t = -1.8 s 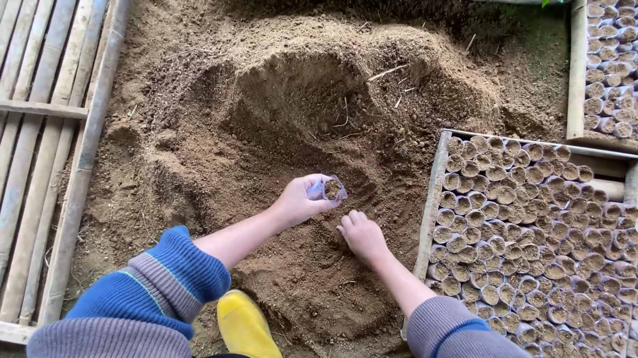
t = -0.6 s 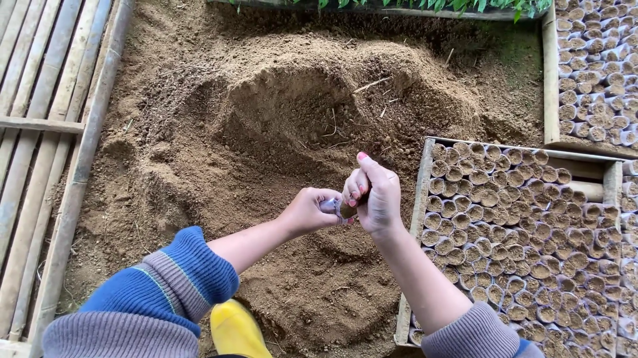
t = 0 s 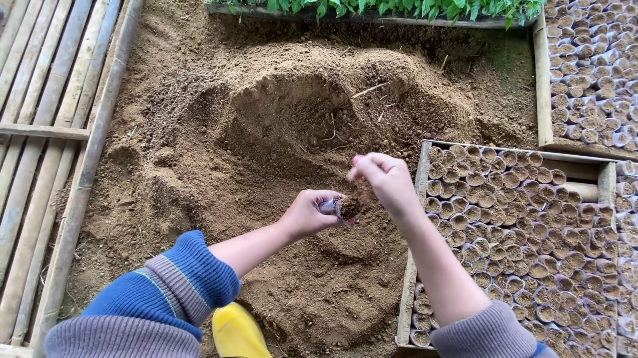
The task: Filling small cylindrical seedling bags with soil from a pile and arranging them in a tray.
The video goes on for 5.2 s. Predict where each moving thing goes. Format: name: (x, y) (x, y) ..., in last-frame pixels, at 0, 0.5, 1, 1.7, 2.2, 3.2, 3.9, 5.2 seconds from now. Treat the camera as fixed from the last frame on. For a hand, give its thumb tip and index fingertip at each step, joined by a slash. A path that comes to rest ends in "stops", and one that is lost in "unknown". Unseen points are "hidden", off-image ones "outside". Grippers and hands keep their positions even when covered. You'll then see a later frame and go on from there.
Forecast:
soil-filled plastic seedling bag: (348, 208) (340, 204) (340, 210) (343, 219) (343, 219) (338, 220) (337, 219) (347, 210)
bunch of empty plastic seedling bags: (328, 207) (321, 205) (324, 212) (326, 220) (324, 220) (321, 221) (319, 222) (326, 212)
left hand: (348, 225)/(349, 209) (341, 221)/(345, 196) (349, 230)/(342, 208) (352, 237)/(348, 216) (350, 239)/(348, 214) (346, 241)/(348, 215) (339, 238)/(335, 210) (344, 226)/(345, 210)
right hand: (355, 160)/(355, 176) (338, 208)/(347, 191) (343, 211)/(343, 194) (339, 229)/(342, 197) (339, 217)/(342, 188) (337, 225)/(342, 199) (337, 219)/(341, 203) (357, 207)/(340, 208)

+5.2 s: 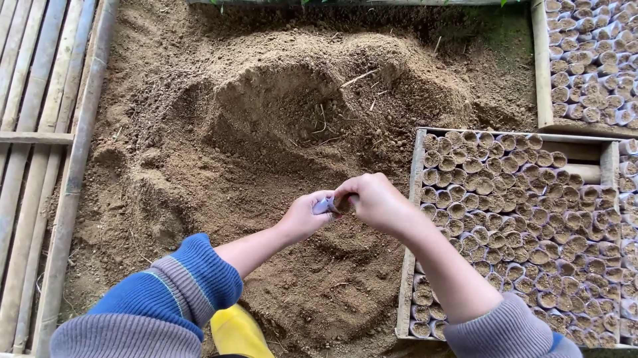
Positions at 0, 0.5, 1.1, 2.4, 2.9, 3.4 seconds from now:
left hand: (341, 219)/(341, 203) (343, 221)/(343, 201) (345, 223)/(346, 201) (354, 224)/(353, 202) stops
right hand: (352, 200)/(335, 201) (337, 194)/(342, 166) (336, 199)/(342, 174) (345, 199)/(352, 172) (346, 212)/(349, 181) (339, 205)/(351, 173)

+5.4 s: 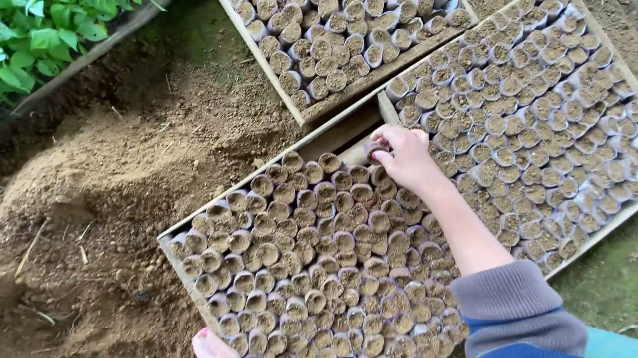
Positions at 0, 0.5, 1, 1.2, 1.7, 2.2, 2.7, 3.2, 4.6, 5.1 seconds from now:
soil-filled plastic seedling bag: (377, 152) (376, 166) (377, 165) (377, 165) hidden hidden hidden hidden hidden hidden
bunch of empty plastic seedling bags: hidden hidden hidden hidden (213, 302) outside outside outside outside outside
right hand: (372, 158)/(369, 143) (379, 169)/(366, 163) (352, 241)/(328, 241) (334, 287)/(318, 294) outside/(226, 355) outside outside outside outside outside

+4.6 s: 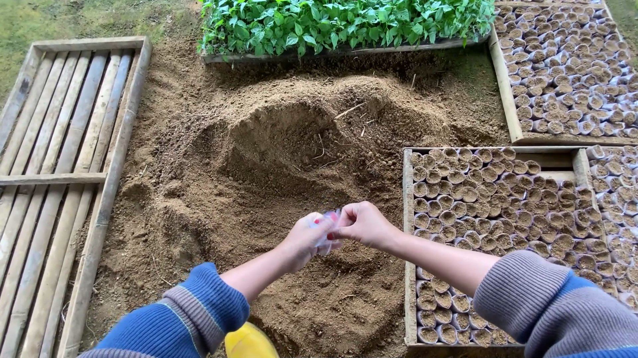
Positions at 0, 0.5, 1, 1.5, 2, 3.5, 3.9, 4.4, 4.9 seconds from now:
bunch of empty plastic seedling bags: (319, 231) (300, 239) (319, 229) (308, 222) (306, 221) (314, 224) (312, 227) (304, 224) (299, 219)
small clear plastic seedling bag: (334, 218) (334, 223) (338, 231) (333, 219) (338, 214) (342, 225) (340, 229) (337, 227) (332, 219)
left hand: (332, 220)/(330, 225) (312, 222)/(306, 221) (346, 237)/(338, 239) (337, 227)/(330, 228) (332, 223)/(329, 224) (343, 233)/(336, 222) (342, 237)/(336, 236) (331, 225)/(332, 223) (322, 221)/(316, 217)
right hand: (330, 237)/(339, 232) (335, 232)/(336, 233) (330, 225)/(343, 239) (339, 219)/(341, 221) (338, 204)/(339, 215) (338, 216)/(340, 227) (332, 230)/(340, 231) (334, 224)/(338, 220) (334, 224)/(335, 224)

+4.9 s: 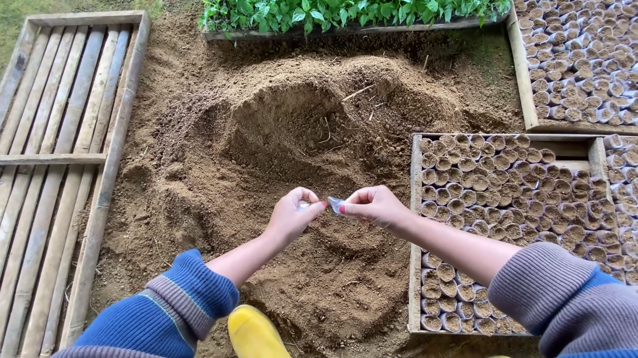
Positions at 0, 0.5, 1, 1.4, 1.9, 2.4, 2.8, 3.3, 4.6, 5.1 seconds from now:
bunch of empty plastic seedling bags: (303, 205) (307, 207) (314, 212) (316, 213) (311, 209) (311, 210) hidden hidden hidden (316, 180)
small clear plastic seedling bag: (338, 206) (335, 210) (336, 209) (338, 210) (336, 206) (339, 202) (339, 204) (332, 208) (329, 189) (323, 177)
left hand: (327, 208)/(321, 204) (327, 211)/(328, 215) (340, 223)/(333, 213) (335, 212)/(336, 212) (332, 207)/(332, 206) (334, 210)/(326, 209) (316, 209)/(324, 209) (323, 218)/(322, 214) (325, 187)/(322, 193) (313, 184)/(321, 174)
right hand: (340, 211)/(341, 210) (339, 208)/(338, 215) (340, 216)/(340, 215) (337, 213)/(340, 210) (342, 215)/(342, 203) (341, 207)/(347, 208) (340, 209)/(346, 209) (332, 215)/(337, 215) (330, 188)/(330, 185) (356, 192)/(361, 188)

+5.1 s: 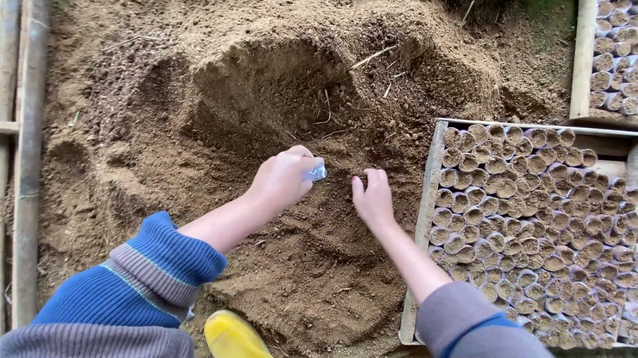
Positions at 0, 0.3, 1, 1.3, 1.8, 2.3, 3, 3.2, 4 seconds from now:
bunch of empty plastic seedling bags: (310, 175) (327, 181) (350, 198) (343, 195) (335, 192) (330, 190) (320, 194) (319, 190) (307, 183)
small clear plastic seedling bag: (319, 172) (338, 180) (362, 195) (354, 191) (348, 193) (341, 191) (343, 195) (341, 192) (331, 182)
left hand: (305, 181)/(317, 167) (324, 188)/(340, 178) (346, 204)/(350, 197) (343, 203)/(345, 195) (340, 202)/(343, 193) (340, 199)/(346, 185) (332, 205)/(348, 174) (340, 203)/(346, 183) (330, 199)/(331, 182)
right hand: (355, 180)/(361, 174) (345, 212)/(347, 202) (414, 176)/(405, 201) (413, 169)/(393, 195) (389, 165)/(370, 190) (371, 163)/(361, 169) (352, 194)/(356, 184) (355, 197)/(359, 181) (354, 167)/(350, 165)

